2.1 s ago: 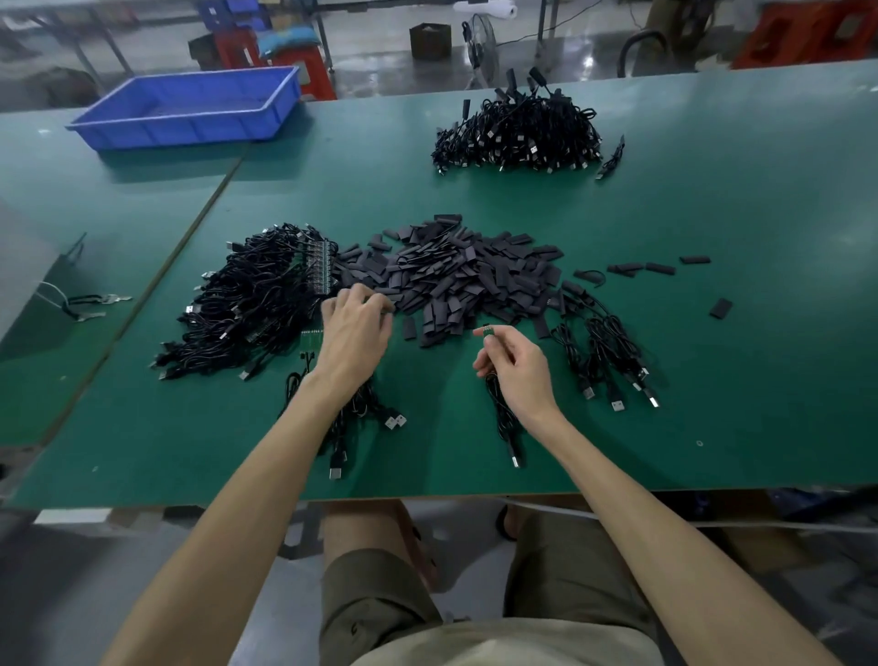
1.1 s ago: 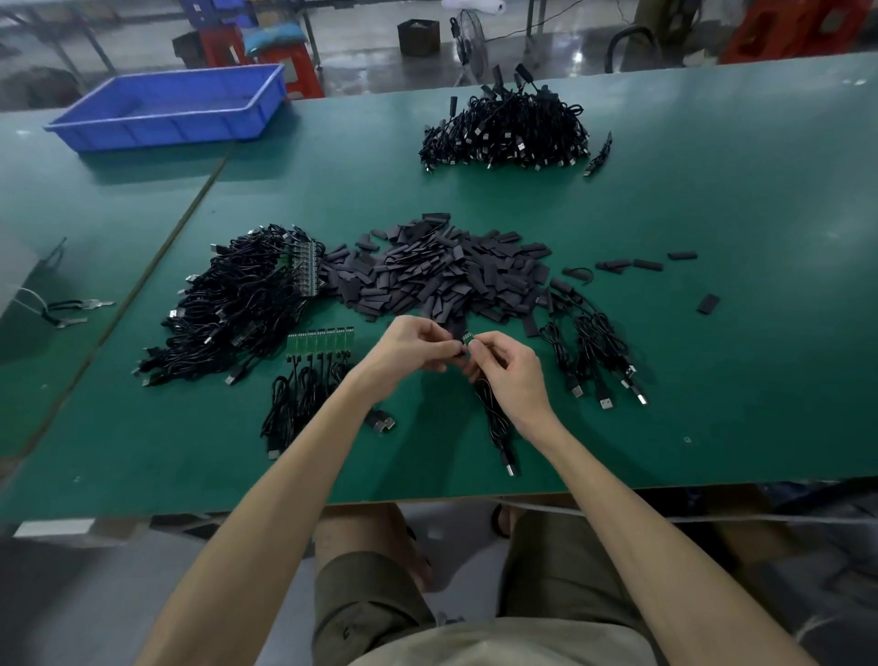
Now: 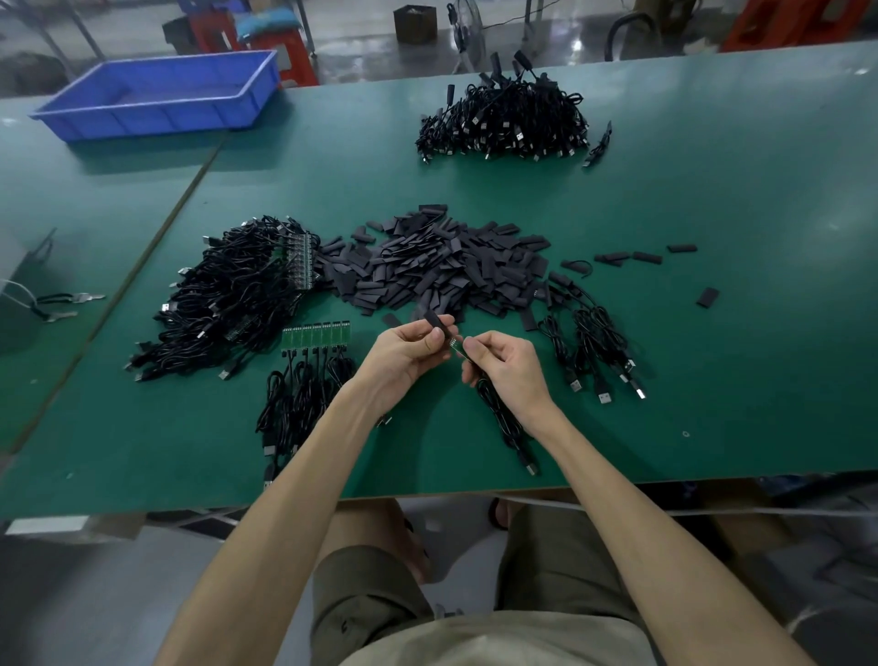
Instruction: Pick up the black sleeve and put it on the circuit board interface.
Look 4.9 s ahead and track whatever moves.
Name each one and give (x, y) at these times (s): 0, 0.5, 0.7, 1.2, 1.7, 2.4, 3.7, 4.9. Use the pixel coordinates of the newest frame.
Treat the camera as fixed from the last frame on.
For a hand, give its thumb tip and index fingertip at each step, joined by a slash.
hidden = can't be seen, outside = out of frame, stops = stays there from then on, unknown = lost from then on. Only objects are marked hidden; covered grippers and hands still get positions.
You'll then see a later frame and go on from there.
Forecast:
flat black sleeve: (438, 324) (439, 327) (439, 328) (437, 330) (436, 331) (438, 333) (441, 336) (445, 343)
left hand: (443, 333)/(450, 322) (443, 338)/(451, 324) (445, 338)/(455, 326) (446, 343)/(452, 327) (446, 342)/(451, 329) (447, 343)/(452, 332) (452, 350)/(455, 337) (443, 333)/(447, 332)
right hand: (467, 341)/(462, 357) (463, 343)/(462, 359) (463, 343)/(463, 359) (460, 346)/(461, 359) (463, 344)/(462, 359) (463, 343)/(463, 359) (463, 343)/(463, 361) (456, 359)/(464, 353)

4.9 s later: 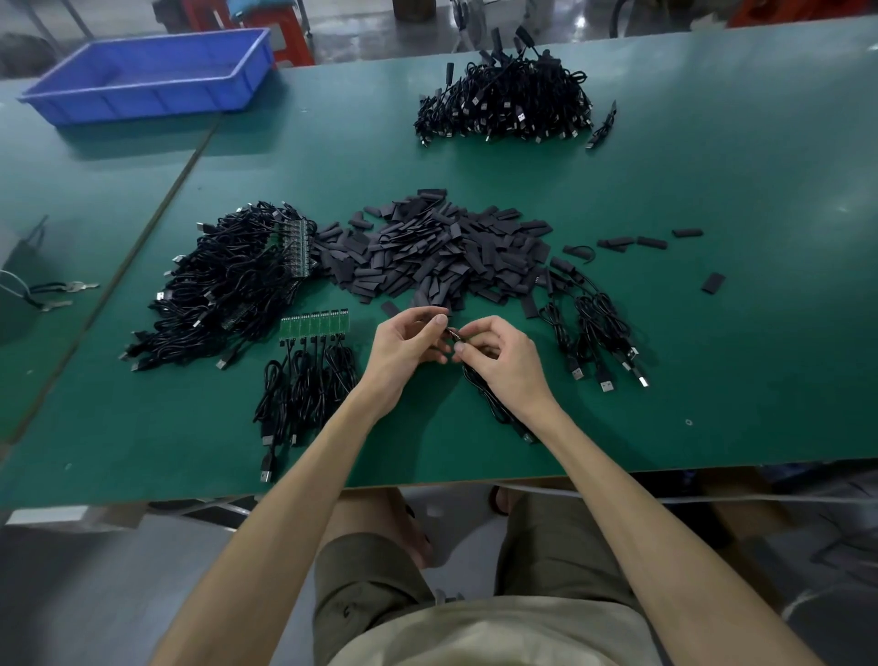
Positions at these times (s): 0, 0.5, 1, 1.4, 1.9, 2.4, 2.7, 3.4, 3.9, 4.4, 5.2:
black USB cable with green circuit board: (488, 393) (488, 394) (489, 394) (491, 393) (494, 395) (492, 392) (496, 392) (495, 394) (495, 395) (496, 394) (519, 370)
flat black sleeve: (444, 331) (446, 332) (446, 334) (451, 332) (447, 340) (444, 335) (445, 337) (446, 343) (446, 343) (447, 343) (479, 309)
left hand: (442, 320)/(446, 319) (447, 323)/(450, 325) (451, 326)/(450, 331) (445, 321)/(448, 332) (444, 334)/(445, 342) (437, 322)/(446, 337) (440, 331)/(448, 337) (439, 338)/(447, 342) (440, 339)/(448, 343) (438, 337)/(450, 342) (428, 310)/(438, 316)
right hand: (455, 347)/(464, 340) (460, 348)/(471, 350) (459, 348)/(470, 354) (463, 340)/(469, 339) (458, 351)/(463, 347) (461, 338)/(461, 344) (463, 339)/(463, 344) (457, 345)/(461, 352) (457, 344)/(462, 351) (458, 344)/(461, 350) (490, 318)/(488, 323)

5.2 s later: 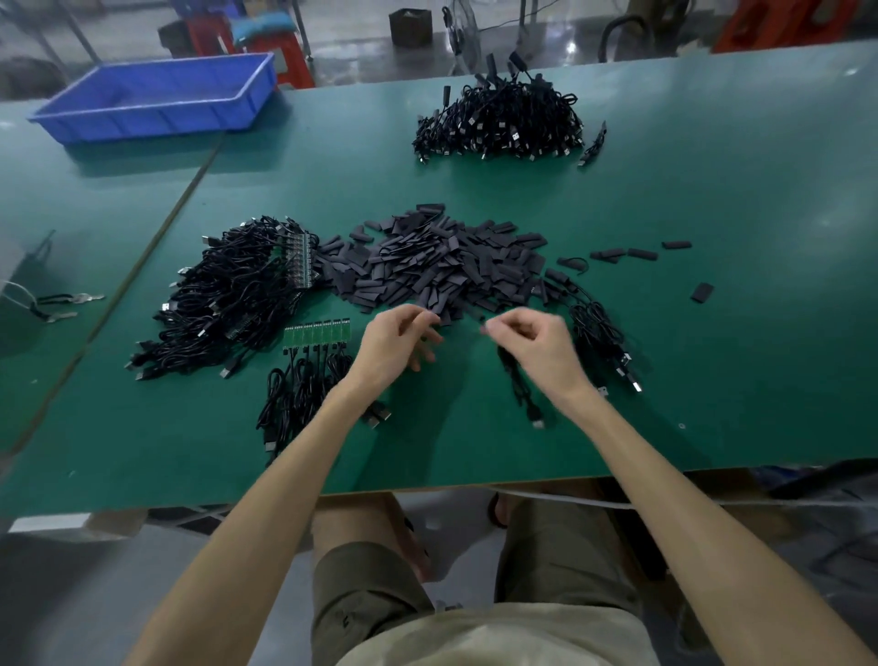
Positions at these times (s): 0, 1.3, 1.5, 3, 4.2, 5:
green circuit board strip with black cables: (310, 380) (395, 396) (396, 396) (308, 388) stops
black USB cable with green circuit board: hidden (436, 402) (437, 403) (498, 379) (496, 394) (495, 394)
left hand: (426, 319)/(436, 325) (441, 347)/(446, 337) (442, 344)/(441, 335) (375, 331)/(387, 303) (455, 348)/(459, 337) (463, 353)/(457, 337)
right hand: (487, 326)/(486, 331) (442, 358)/(453, 342) (445, 356)/(458, 354) (507, 320)/(495, 318) (469, 346)/(466, 340) (471, 341)/(468, 342)

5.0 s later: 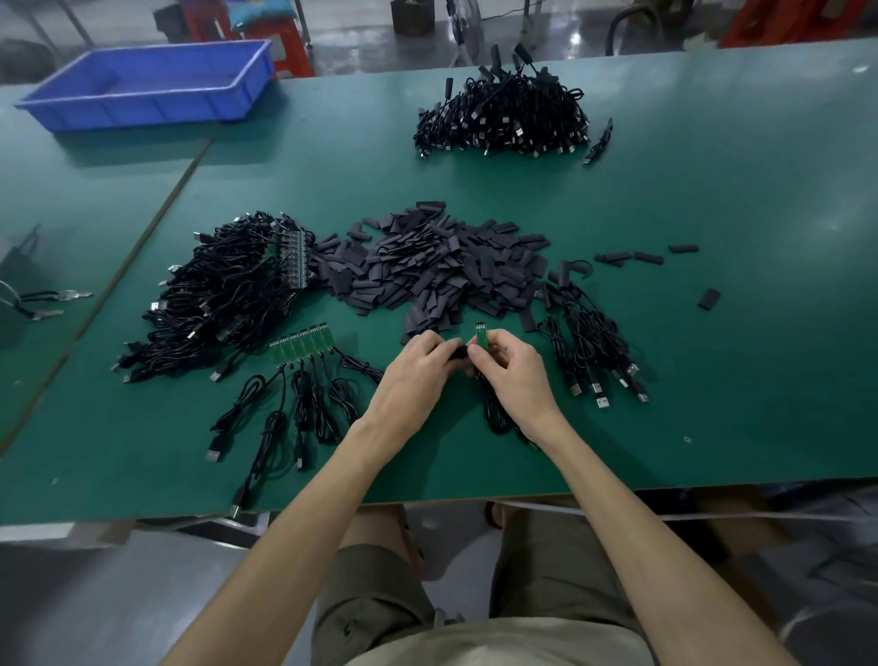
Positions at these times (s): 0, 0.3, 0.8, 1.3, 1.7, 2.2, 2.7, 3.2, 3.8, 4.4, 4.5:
left hand: (462, 360)/(456, 343) (451, 358)/(447, 335) (442, 353)/(444, 340) (436, 352)/(439, 343) (432, 363)/(448, 339) (447, 355)/(447, 359) (449, 348)/(439, 373) (449, 349)/(440, 372) (462, 360)/(454, 375) stops
right hand: (471, 348)/(468, 348) (471, 348)/(464, 347) (472, 349)/(476, 342) (469, 352)/(468, 353) (466, 358)/(464, 357) (466, 344)/(473, 359) (462, 349)/(467, 361) (471, 370)/(481, 361) (477, 371)/(482, 369) stops

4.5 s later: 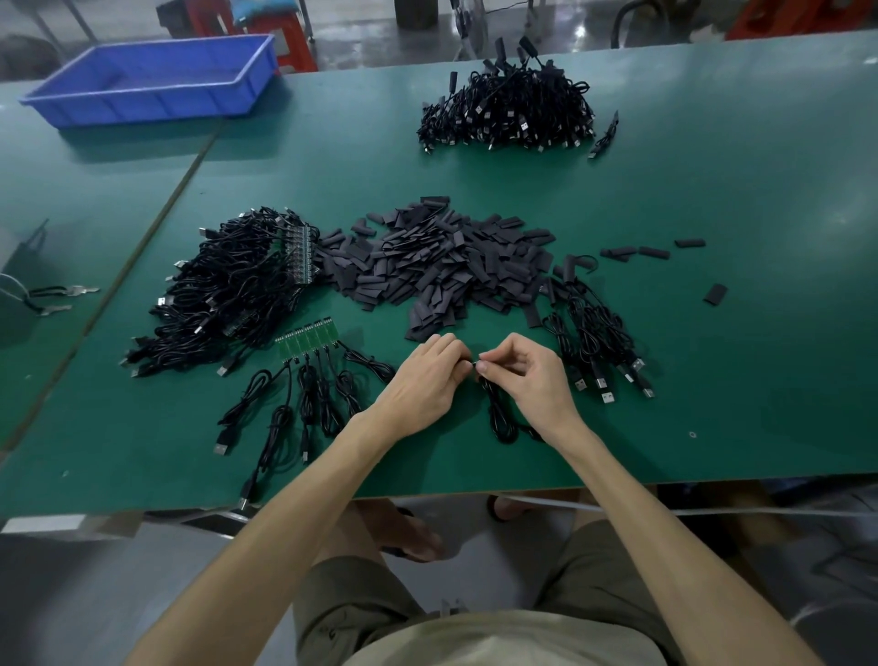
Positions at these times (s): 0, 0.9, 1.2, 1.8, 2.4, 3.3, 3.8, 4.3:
black USB cable with green circuit board: (501, 411) (504, 412) (508, 406) (508, 404) (508, 413) (520, 406) stops

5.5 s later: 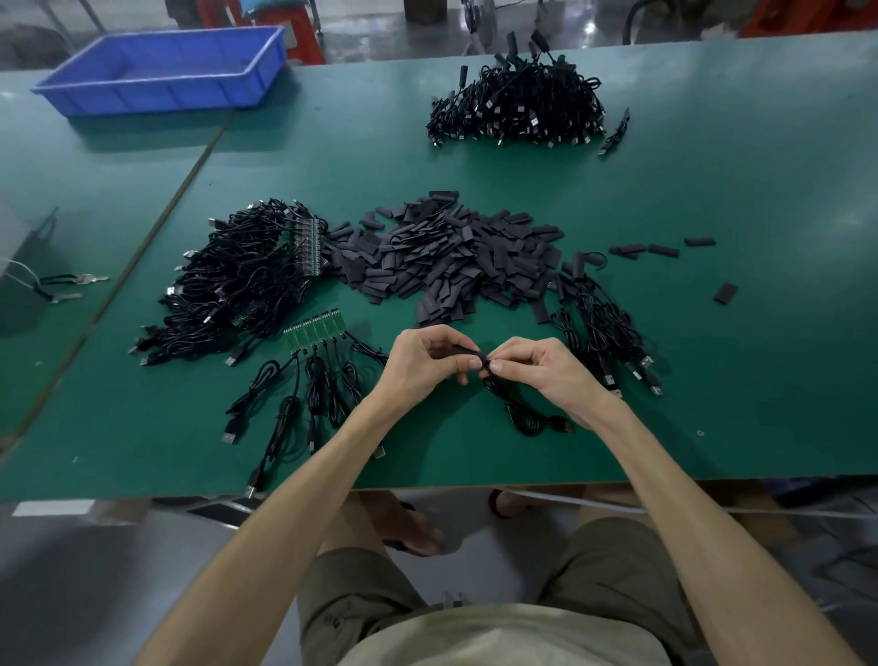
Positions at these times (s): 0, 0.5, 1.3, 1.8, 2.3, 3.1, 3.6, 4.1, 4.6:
black USB cable with green circuit board: (523, 408) (506, 395) (499, 380) (500, 382) (496, 383) (511, 381) (507, 378) (506, 384) (502, 384)
left hand: (481, 362)/(474, 353) (477, 338)/(469, 339) (484, 349)/(482, 345) (486, 348)/(479, 357) (468, 371)/(468, 359) stops
right hand: (493, 367)/(484, 371) (486, 362)/(481, 352) (486, 368)/(482, 367) (488, 366)/(482, 364) (485, 368)/(483, 371) (483, 376)/(487, 377) (483, 374)/(486, 375) (485, 378)/(488, 378) (480, 377)/(482, 372)

